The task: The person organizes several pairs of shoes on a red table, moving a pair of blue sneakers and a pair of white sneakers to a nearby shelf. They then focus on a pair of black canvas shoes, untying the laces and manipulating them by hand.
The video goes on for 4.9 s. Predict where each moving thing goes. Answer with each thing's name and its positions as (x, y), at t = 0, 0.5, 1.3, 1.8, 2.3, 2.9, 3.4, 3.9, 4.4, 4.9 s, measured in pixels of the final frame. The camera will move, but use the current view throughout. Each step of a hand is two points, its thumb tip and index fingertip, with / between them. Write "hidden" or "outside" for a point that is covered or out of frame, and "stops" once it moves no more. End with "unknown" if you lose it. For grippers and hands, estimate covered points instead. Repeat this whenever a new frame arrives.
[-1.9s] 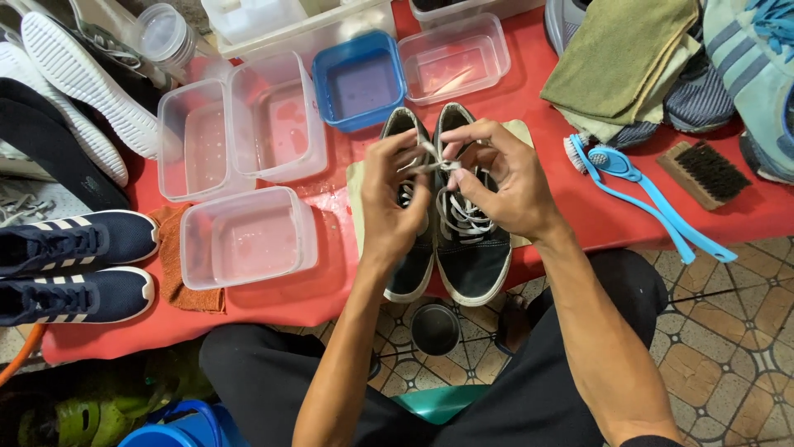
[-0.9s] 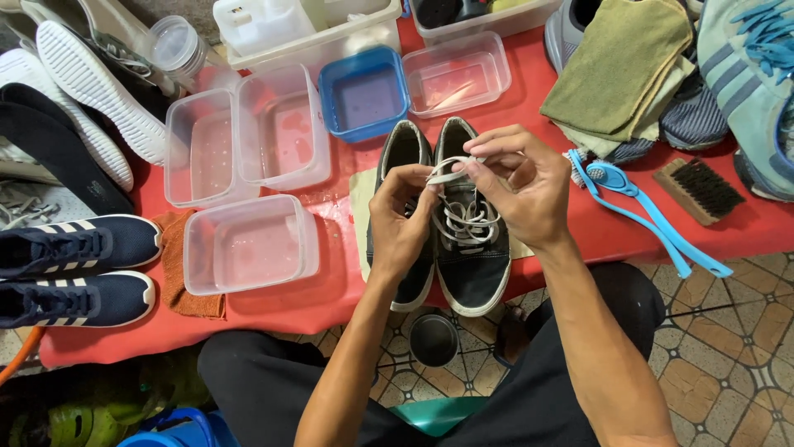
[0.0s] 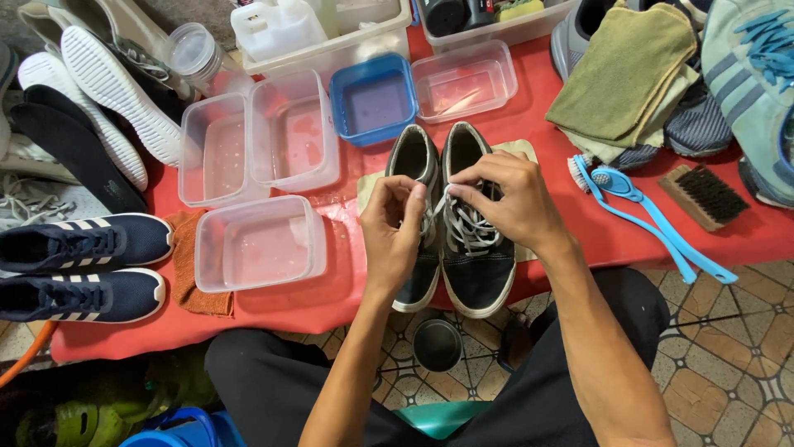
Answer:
white shoelace: (459, 216) (471, 214) (472, 215) (471, 218) (475, 214) (476, 219) (470, 216) (466, 226) (480, 222) (474, 219)
left hand: (419, 187)/(419, 184) (447, 213)/(460, 179) (424, 209)/(430, 190) (397, 196)/(397, 201) (352, 197)/(348, 203) (428, 216)/(434, 206) (433, 206)/(433, 202) (391, 216)/(390, 207) (446, 233)/(460, 190) (441, 224)/(439, 211)
right hand: (448, 186)/(448, 181) (468, 181)/(467, 164) (505, 186)/(496, 190) (521, 153)/(522, 152) (566, 143)/(574, 134) (601, 136)/(602, 122) (499, 174)/(483, 141) (486, 212)/(483, 208) (524, 217)/(530, 201) (517, 198)/(523, 202)

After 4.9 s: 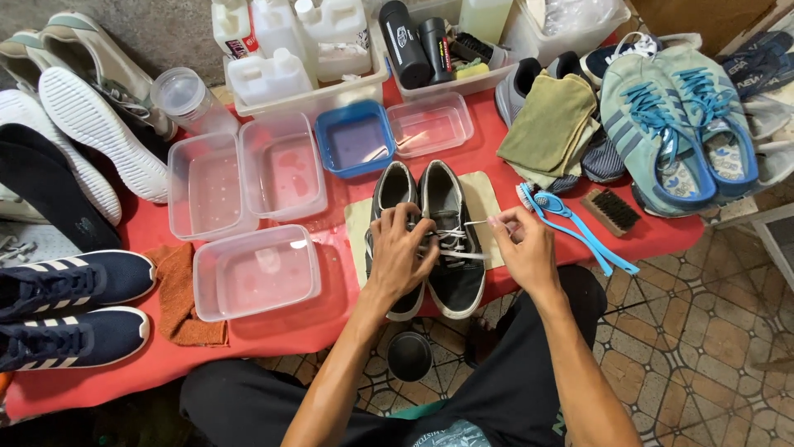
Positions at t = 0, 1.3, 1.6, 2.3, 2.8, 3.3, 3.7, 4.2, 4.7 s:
white shoelace: (457, 238) (472, 236) (477, 236) (451, 243) (448, 247) (426, 242) (441, 244) (446, 237) (450, 240)
left hand: (432, 243)/(430, 233) (436, 251)/(432, 228) (430, 247)/(431, 230) (430, 226)/(428, 226) (436, 228)/(440, 236) (443, 233)/(442, 209) (411, 246)/(418, 240) (390, 256)/(399, 240) (405, 259)/(413, 241)
right hand: (489, 221)/(493, 223) (612, 209)/(610, 234) (654, 177)/(658, 208) (463, 222)/(456, 218) (433, 230)/(438, 205) (416, 223)/(407, 233) (442, 223)/(460, 208) (474, 215)/(476, 213) (460, 228)/(468, 226)

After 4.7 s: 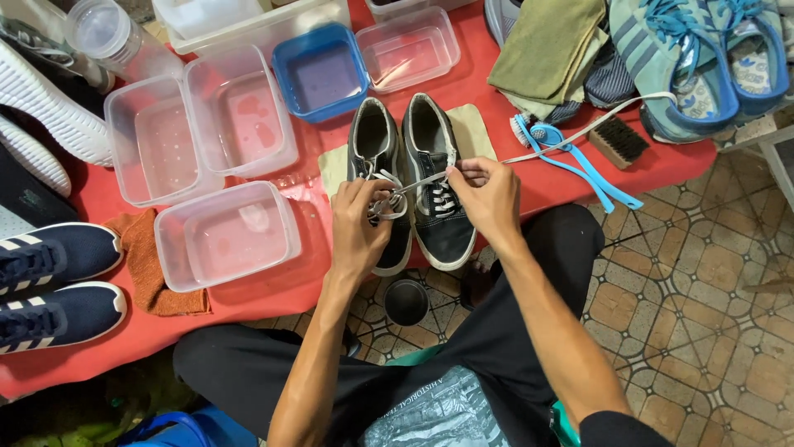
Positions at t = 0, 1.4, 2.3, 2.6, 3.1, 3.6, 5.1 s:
white shoelace: (437, 186) (454, 179) (457, 174) (452, 172) stops
left hand: (388, 211)/(394, 190) (441, 174)/(440, 172) (447, 178)/(443, 180) (442, 177)/(445, 175) (446, 179)/(447, 177) (442, 172)/(445, 169) (451, 186)/(448, 172)

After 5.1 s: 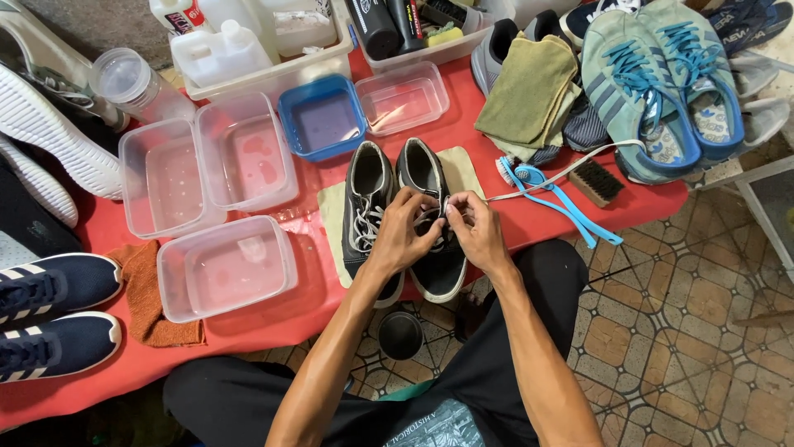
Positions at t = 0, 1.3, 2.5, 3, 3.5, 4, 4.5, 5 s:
white shoelace: (442, 214) (439, 220) (435, 215) (434, 225) stops
left hand: (441, 222)/(438, 209) (429, 216)/(436, 198) (420, 209)/(425, 204) (409, 216)/(418, 212) (429, 230)/(423, 209) (423, 222)/(418, 234) (428, 226)/(421, 238) (416, 236)/(418, 228)
right hand: (450, 208)/(448, 206) (443, 211)/(444, 208) (443, 205)/(448, 206) (457, 198)/(458, 205) (446, 224)/(439, 218) (437, 226)/(433, 219) (444, 223)/(446, 223) (445, 217)/(447, 215)

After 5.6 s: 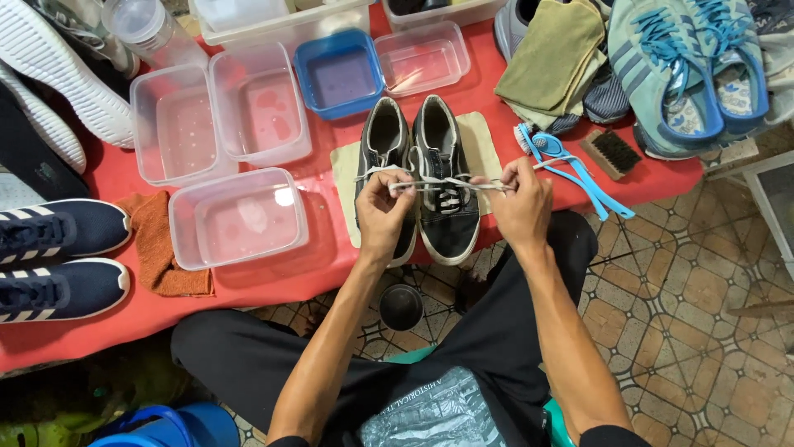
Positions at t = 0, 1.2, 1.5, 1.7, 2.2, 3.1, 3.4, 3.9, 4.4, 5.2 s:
left hand: (415, 186)/(395, 196) (412, 200)/(403, 196) (433, 175)/(435, 174) (434, 182)/(434, 183) (431, 185)/(425, 184) (430, 185)/(440, 164) (431, 183)/(435, 173) (433, 184)/(420, 166) (433, 185)/(439, 175) (442, 187)/(438, 180)
right hand: (476, 174)/(507, 183) (555, 216)/(605, 149) (457, 184)/(458, 180) (453, 179)/(454, 175) (439, 176)/(436, 169) (444, 181)/(438, 176) (439, 182)/(437, 180) (441, 186)/(436, 176) (439, 178)/(433, 176) (505, 156)/(510, 153)

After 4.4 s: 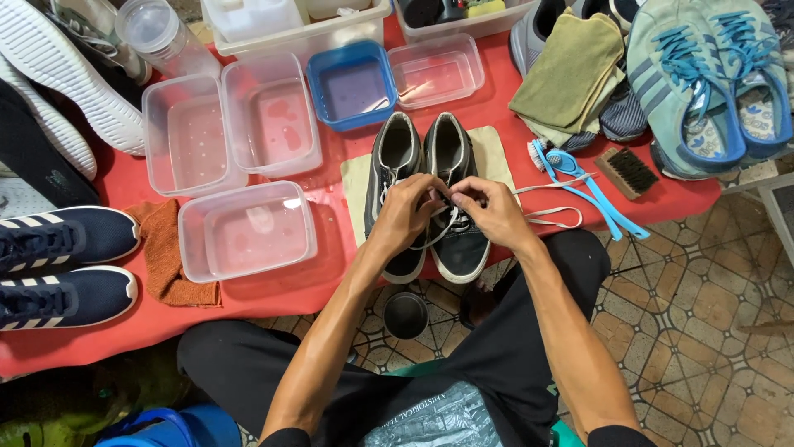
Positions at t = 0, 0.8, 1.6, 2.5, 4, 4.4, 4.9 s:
white shoelace: (452, 209) (473, 203) (456, 203) (462, 212) stops
left hand: (445, 203)/(452, 193) (454, 205)/(450, 199) (408, 208)/(400, 206) (407, 216)/(411, 200) (446, 212)/(439, 215) (409, 208)/(395, 198) (301, 206)/(320, 213)
right hand: (451, 196)/(445, 194) (519, 176)/(524, 172) (484, 183)/(487, 177) (466, 201)/(469, 195) (509, 191)/(502, 197) (586, 189)/(548, 209) (685, 200)/(618, 209)

